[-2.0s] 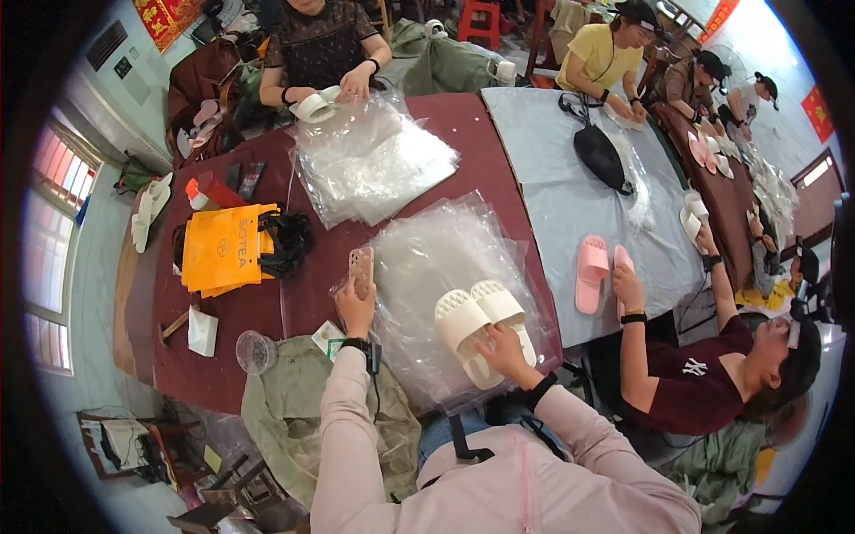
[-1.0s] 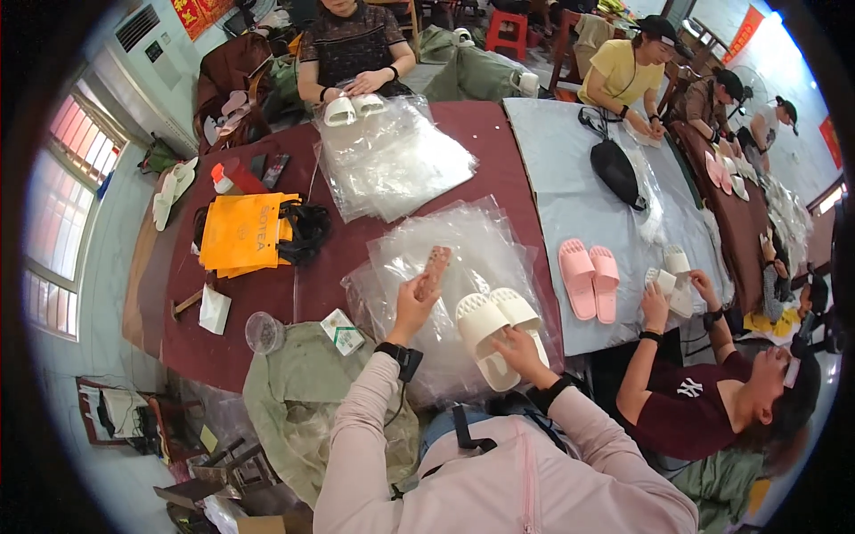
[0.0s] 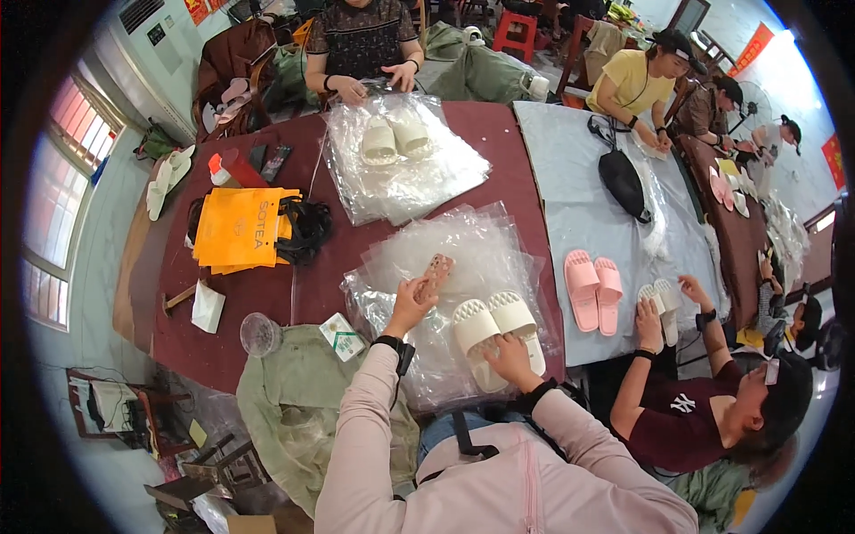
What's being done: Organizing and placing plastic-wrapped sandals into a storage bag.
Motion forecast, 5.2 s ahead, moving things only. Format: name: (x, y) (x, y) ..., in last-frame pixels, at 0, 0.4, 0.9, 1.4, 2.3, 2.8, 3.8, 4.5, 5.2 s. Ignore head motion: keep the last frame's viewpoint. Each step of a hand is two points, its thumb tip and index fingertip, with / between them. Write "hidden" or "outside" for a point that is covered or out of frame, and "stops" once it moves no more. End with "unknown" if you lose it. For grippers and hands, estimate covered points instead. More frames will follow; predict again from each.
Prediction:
phone in pink patterned case: (433, 276) (412, 271) (371, 272) (371, 279) stops
pair of cream slide sandals: (496, 335) (501, 339) (493, 337) (521, 320) (497, 380) (509, 374) (522, 366) (524, 377) (523, 340)
clear plastic bag: hidden hidden hidden hidden hidden (461, 279) (477, 285) (488, 292) (478, 303)
left hand: (437, 301)/(426, 280) (421, 292)/(405, 274) (382, 285)/(366, 272) (473, 373)/(478, 355) (458, 362)/(457, 352) (453, 333)/(458, 314) (483, 303)/(494, 285) (447, 312)/(471, 279) (503, 339)/(512, 302)
right hand: (485, 354)/(493, 338) (489, 356)/(499, 340) (480, 354)/(491, 341) (528, 333)/(528, 320) (509, 384)/(498, 373) (523, 384)/(510, 369) (529, 386)/(523, 362) (541, 390)/(528, 370) (513, 380)/(510, 367)

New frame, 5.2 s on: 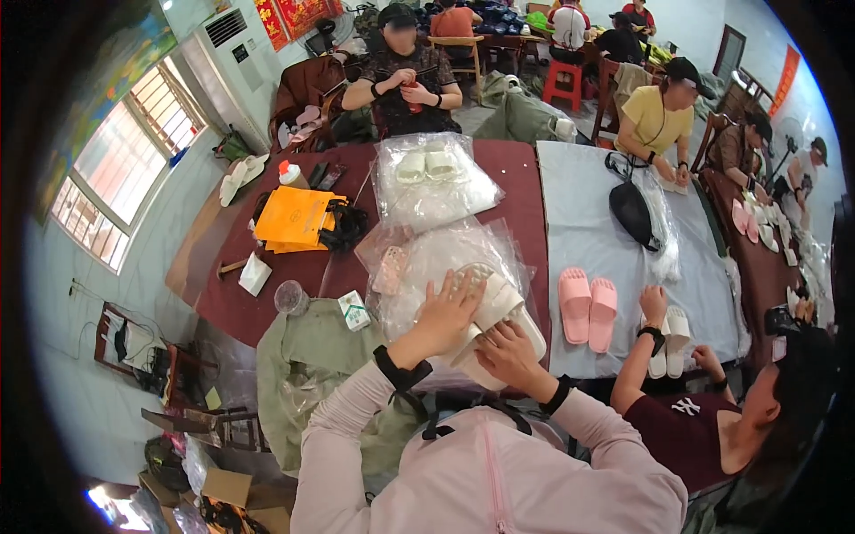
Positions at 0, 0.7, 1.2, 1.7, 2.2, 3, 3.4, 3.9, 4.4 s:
pair of cream slide sandals: (492, 318) (537, 298) (546, 296) (540, 284) (472, 298) (342, 388) (348, 392) (332, 401) (304, 399)
clear plastic bag: (454, 278) (512, 244) (524, 253) (530, 252) (465, 278) (307, 364) (313, 376) (318, 409) (314, 400)
left hand: (474, 314)/(483, 281) (529, 305)/(550, 273) (525, 320)/(555, 288) (543, 348)/(573, 319) (420, 323)/(416, 298) (298, 409)/(284, 400) (309, 432)/(301, 408) (360, 459)/(361, 433) (333, 431)/(330, 412)
right hand: (480, 355)/(477, 340) (513, 342)/(517, 325) (526, 338)/(531, 322) (524, 327)/(531, 300) (465, 339)/(471, 321) (359, 408)/(357, 392) (354, 408)/(356, 396) (345, 417)/(335, 395) (357, 410)/(352, 404)

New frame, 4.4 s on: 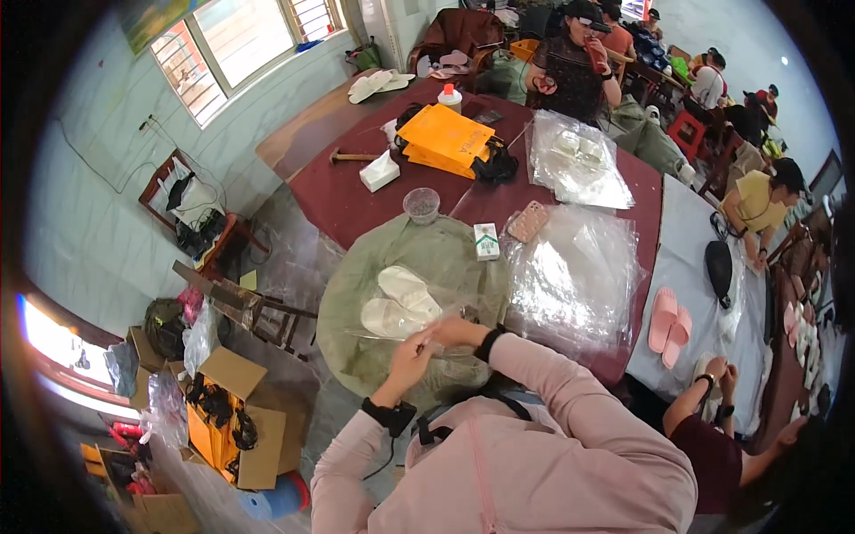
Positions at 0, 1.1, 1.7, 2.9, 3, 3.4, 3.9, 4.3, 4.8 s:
pair of pink slide sandals: (669, 327) (669, 327) (669, 327) (669, 327) (669, 328) (672, 326) (665, 325) (662, 301) (634, 328)
left hand: (437, 345)/(442, 325) (447, 334)/(447, 328) (547, 311)/(555, 294) (550, 319)/(558, 301) (552, 319)/(559, 302) (555, 320)/(562, 302) (555, 320)/(562, 302) (553, 311)/(565, 295) (544, 320)/(549, 309)
right hand: (439, 338)/(434, 331) (479, 355)/(479, 353) (611, 307)/(610, 300) (615, 341)/(616, 337) (616, 341)/(618, 336) (644, 327)/(660, 326) (641, 323)/(647, 325) (638, 304)/(640, 300) (605, 333)/(596, 323)

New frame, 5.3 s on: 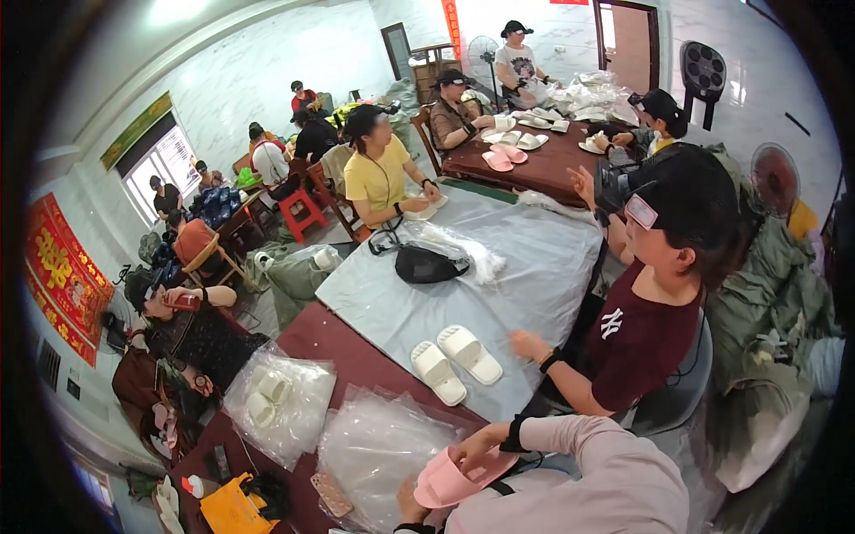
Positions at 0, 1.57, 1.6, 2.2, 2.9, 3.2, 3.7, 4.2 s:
pair of pink slide sandals: (461, 474) (461, 480) (461, 480) (462, 476) (460, 461) (447, 470) (448, 434) (465, 419)
left hand: (437, 493)/(423, 477) (413, 475)/(410, 473) (412, 473)/(409, 470) (421, 484)/(420, 474) (369, 420)/(371, 420) (381, 435)/(381, 428) (406, 444)/(401, 428) (407, 439)/(401, 423)
right hand: (463, 474)/(461, 476) (474, 472)/(467, 472) (473, 472)/(465, 473) (473, 468)/(464, 470) (487, 452)/(461, 448) (467, 463)/(449, 458) (449, 455)/(446, 447) (465, 428)/(459, 418)

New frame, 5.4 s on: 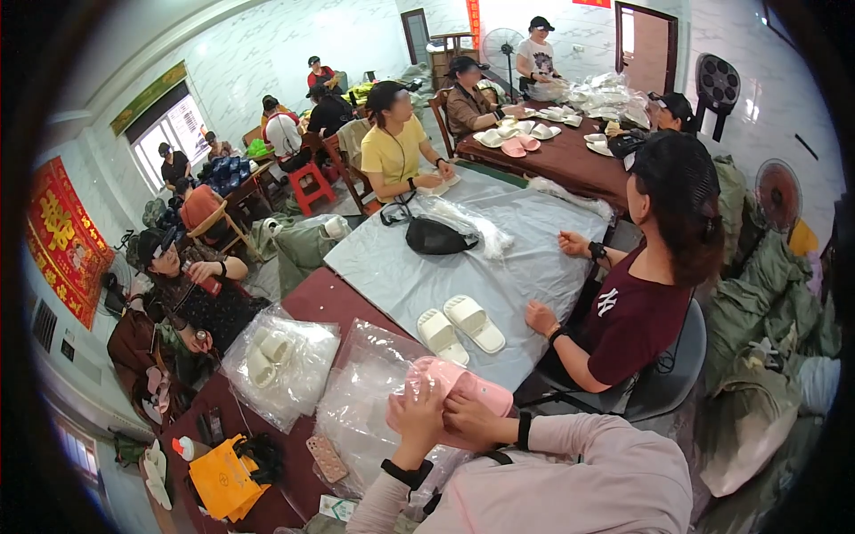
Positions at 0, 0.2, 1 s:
pair of pink slide sandals: (448, 399) (435, 384) (452, 361)
clear plastic bag: (390, 394) (402, 378) (443, 356)
left hand: (440, 404)/(436, 382) (459, 420)/(463, 395) (448, 438)/(446, 409)
right hand: (449, 433)/(447, 421) (439, 420)/(437, 404) (435, 383)/(441, 372)

